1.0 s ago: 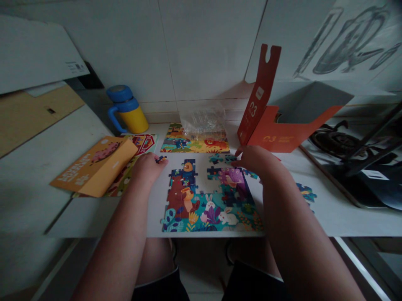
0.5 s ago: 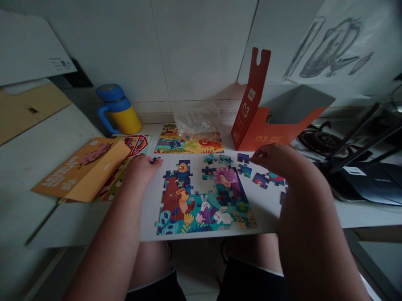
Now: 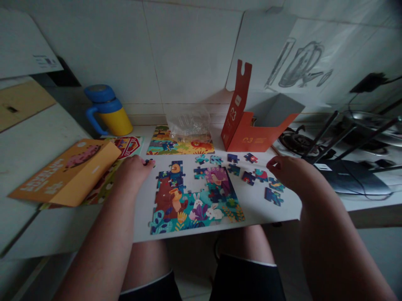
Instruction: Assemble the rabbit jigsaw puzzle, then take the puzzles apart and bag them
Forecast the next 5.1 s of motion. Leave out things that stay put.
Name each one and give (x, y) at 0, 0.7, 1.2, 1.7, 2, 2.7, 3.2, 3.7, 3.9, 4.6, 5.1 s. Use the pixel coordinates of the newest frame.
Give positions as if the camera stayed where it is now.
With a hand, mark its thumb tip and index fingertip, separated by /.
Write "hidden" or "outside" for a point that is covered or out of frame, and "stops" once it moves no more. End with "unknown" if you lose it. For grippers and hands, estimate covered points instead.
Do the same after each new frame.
navy and teal puzzle piece: (273, 196) (273, 196) (273, 196) (273, 195) (273, 195) (268, 198) (262, 201) stops
left hand: (154, 162)/(144, 166) (153, 162)/(144, 165) (154, 162)/(144, 166) (154, 162)/(144, 165) (154, 162)/(144, 166) (149, 161)/(144, 165) (139, 159)/(140, 159) (140, 158)/(144, 159) (147, 158)/(148, 161) (149, 158)/(149, 161) (171, 169)/(165, 166)
right hand: (271, 166)/(270, 169) (259, 160)/(256, 159) (290, 183)/(288, 181) (289, 207)/(287, 204) (282, 206)/(282, 203) (270, 208)/(275, 209) (256, 232)/(258, 233) (251, 238)/(251, 239) (250, 236)/(250, 237) (237, 213)/(240, 219) (233, 201)/(240, 210)

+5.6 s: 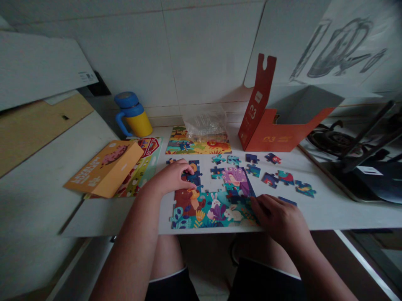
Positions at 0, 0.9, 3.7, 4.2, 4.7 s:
left hand: (195, 187)/(192, 176) (201, 167)/(196, 153) unknown
right hand: (252, 202)/(261, 212) (253, 200)/(263, 211) (259, 206)/(268, 219) (259, 204)/(268, 219) (260, 202)/(271, 219)

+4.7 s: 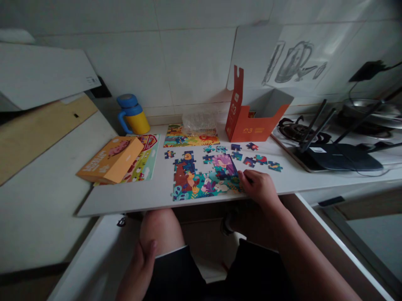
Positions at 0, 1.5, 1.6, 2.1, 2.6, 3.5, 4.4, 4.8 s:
dark blue puzzle piece with orange pattern: (170, 154) (169, 155) (169, 155) (170, 154) (173, 151) (201, 159) stops
right hand: (240, 174)/(248, 185) (230, 171)/(237, 178) (228, 165)/(234, 172) (235, 138)/(242, 149) (232, 142)/(238, 151) (219, 153)/(225, 159) (219, 157)/(224, 162) (219, 156)/(224, 162)

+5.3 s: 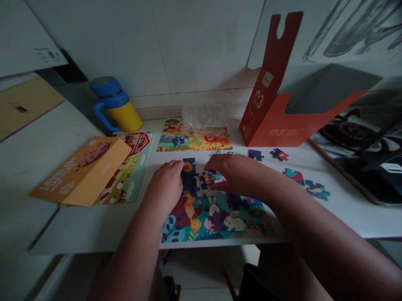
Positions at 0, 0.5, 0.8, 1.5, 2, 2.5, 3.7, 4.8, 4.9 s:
left hand: (175, 174)/(185, 169) (179, 173)/(187, 171) (181, 173)/(188, 172) (182, 174)/(188, 172) (182, 174)/(188, 175) (183, 174)/(188, 175) (184, 194)/(184, 184) (188, 182)/(193, 179) (189, 182)/(193, 178)
right hand: (214, 187)/(208, 173) (213, 187)/(206, 180) (213, 185)/(207, 179) (205, 181)/(202, 179) (205, 180)/(199, 178) (206, 177)/(200, 176) (223, 160)/(216, 162) (236, 154)/(237, 150) (231, 156)/(231, 153)

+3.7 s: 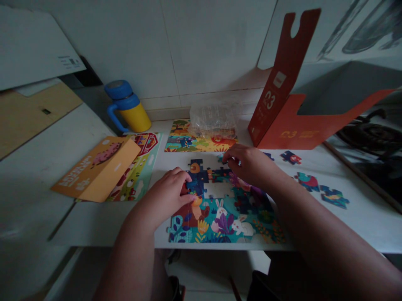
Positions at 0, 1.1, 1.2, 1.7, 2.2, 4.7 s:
light turquoise patterned puzzle piece: (237, 160) (240, 157) (242, 156) (259, 154) (248, 157) (257, 152)
left hand: (192, 195)/(191, 185) (196, 182)/(200, 179) (196, 182)/(201, 179) (206, 184)/(210, 180) (221, 229)/(221, 207) (222, 244)/(236, 217)
right hand: (232, 161)/(224, 163) (245, 155)/(246, 152) (239, 158)/(240, 154) (217, 188)/(214, 184) (249, 157)/(245, 159) unknown

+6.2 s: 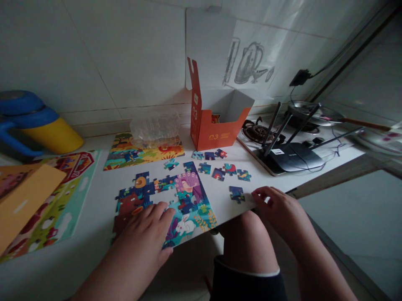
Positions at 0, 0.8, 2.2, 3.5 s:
right hand: (255, 196)/(255, 198) (238, 176)/(236, 176) (236, 171)/(238, 174) (260, 164)/(255, 169)

